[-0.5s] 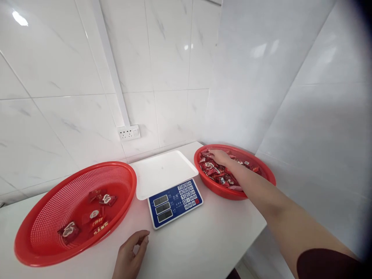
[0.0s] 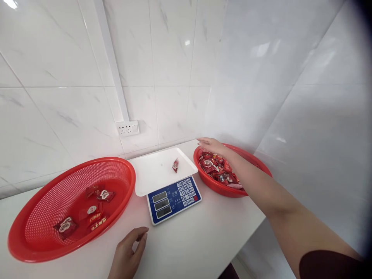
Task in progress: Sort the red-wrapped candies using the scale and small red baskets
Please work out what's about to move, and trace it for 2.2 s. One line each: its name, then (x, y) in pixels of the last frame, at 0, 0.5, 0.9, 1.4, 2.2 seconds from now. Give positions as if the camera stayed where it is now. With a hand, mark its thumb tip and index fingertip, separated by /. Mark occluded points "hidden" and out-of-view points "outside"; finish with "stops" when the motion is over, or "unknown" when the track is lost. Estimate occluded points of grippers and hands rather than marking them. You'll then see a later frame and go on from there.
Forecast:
small red and white candy: (176, 165) (166, 167) stops
right hand: (200, 147)/(195, 142) (223, 172)/(219, 169) (217, 166)/(213, 164) (207, 174)/(204, 161) (218, 158)/(216, 155)

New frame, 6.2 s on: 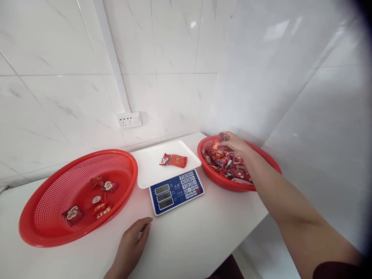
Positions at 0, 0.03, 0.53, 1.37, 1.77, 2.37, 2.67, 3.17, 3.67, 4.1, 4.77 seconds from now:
small orange-red candy: (216, 145) (215, 145) (164, 174) stops
small dark red candy: (224, 137) (222, 137) (175, 153) (172, 170) stops
red KitKat-style candy: hidden hidden hidden hidden hidden hidden (215, 149) (219, 143) (164, 138) (158, 165) (158, 165)
right hand: (217, 145)/(216, 136) (216, 144)/(216, 135) (173, 163)/(169, 151) (169, 144)/(169, 146) (190, 146)/(191, 144) unknown

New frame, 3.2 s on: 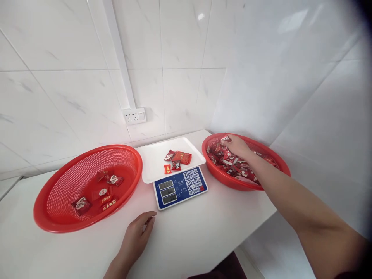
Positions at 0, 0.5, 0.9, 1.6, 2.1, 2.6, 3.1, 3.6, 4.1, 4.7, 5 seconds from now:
small orange-red candy: (167, 169) (167, 169) (167, 169) (167, 169) (167, 169) (167, 169) (177, 166) (187, 164) hidden hidden hidden
red KitKat-style candy: (225, 140) (169, 134) (163, 161) stops
left hand: (153, 218)/(157, 216) (151, 217)/(156, 214) (153, 220)/(158, 215) (154, 220)/(158, 216) (154, 219)/(158, 216) (175, 184)/(176, 178) (179, 171)/(175, 165) (189, 166)/(189, 161) (218, 169)/(217, 168) (223, 169)/(219, 165) (225, 162)/(221, 159)
right hand: (222, 141)/(222, 140) (170, 137)/(168, 135) (209, 151)/(209, 147) (224, 168)/(222, 166) (223, 160)/(220, 156) (194, 214)/(188, 215) (200, 217)/(191, 218) (200, 225)/(191, 224) (200, 223)/(191, 222) (201, 221)/(199, 229) (200, 221)/(204, 228)

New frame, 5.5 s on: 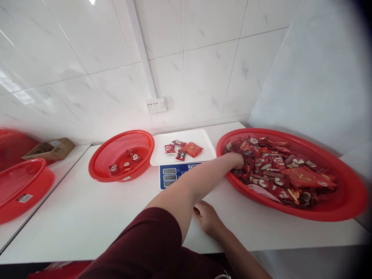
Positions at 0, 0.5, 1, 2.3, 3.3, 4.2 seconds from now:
large red packet with gold print: (192, 150) (192, 150) (192, 150) (218, 136) hidden hidden
slim dark red candy: hidden (251, 151) (196, 131) hidden (185, 146) (185, 146)
small dark red candy: hidden hidden hidden hidden (184, 201) (186, 151)
right hand: (192, 209)/(190, 214) (191, 207)/(185, 206) (191, 207)/(185, 205) (191, 207)/(186, 204) (183, 195)/(183, 196) (184, 154)/(184, 149)

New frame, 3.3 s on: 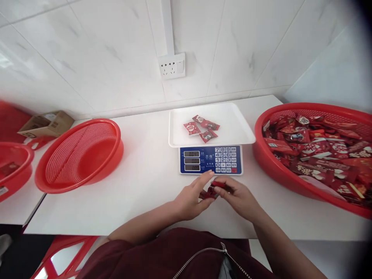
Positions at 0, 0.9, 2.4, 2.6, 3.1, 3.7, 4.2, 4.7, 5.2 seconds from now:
red KitKat-style candy: (192, 128) (192, 128) (192, 128) (192, 128) (192, 128) (197, 120) (202, 113) (139, 118) (113, 144)
small dark red candy: (214, 188) (216, 130) (220, 128) (220, 128) (220, 128) (219, 127) (210, 110) hidden hidden
small red plastic basket: (80, 155) (80, 155) (75, 157) (84, 153) (113, 138) stops
left hand: (210, 201)/(213, 174) (196, 195)/(201, 181) (119, 146)/(111, 139) (131, 149)/(124, 142) (176, 140)/(173, 123) (222, 131)/(214, 123) (206, 116)/(202, 113) (144, 107)/(140, 107) (167, 126)/(181, 115)
right hand: (216, 184)/(213, 183) (217, 134)/(214, 128) (196, 196)/(191, 193) (197, 198)/(191, 194) (198, 199)/(191, 196) (197, 199)/(191, 195) (197, 198)/(191, 194) (197, 198)/(190, 194) (290, 153)/(276, 149)

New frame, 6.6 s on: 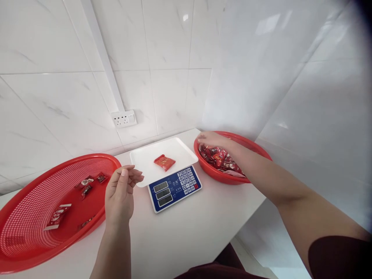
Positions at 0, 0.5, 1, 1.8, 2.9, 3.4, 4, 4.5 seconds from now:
red candy with white label: hidden hidden hidden (155, 175) (175, 163) stops
dark red candy packet: hidden hidden (213, 143) (176, 156) (167, 156) stops
small red wrapped candy: hidden hidden hidden hidden hidden hidden (203, 151) (197, 145)
left hand: (126, 170)/(133, 167) (127, 169)/(133, 168) (136, 171)/(138, 169) (158, 174)/(152, 167) (150, 173)/(147, 163) (156, 175)/(154, 166) stops
right hand: (197, 143)/(196, 144) (203, 159)/(203, 157) (211, 149)/(214, 149) (176, 164)/(176, 163) unknown

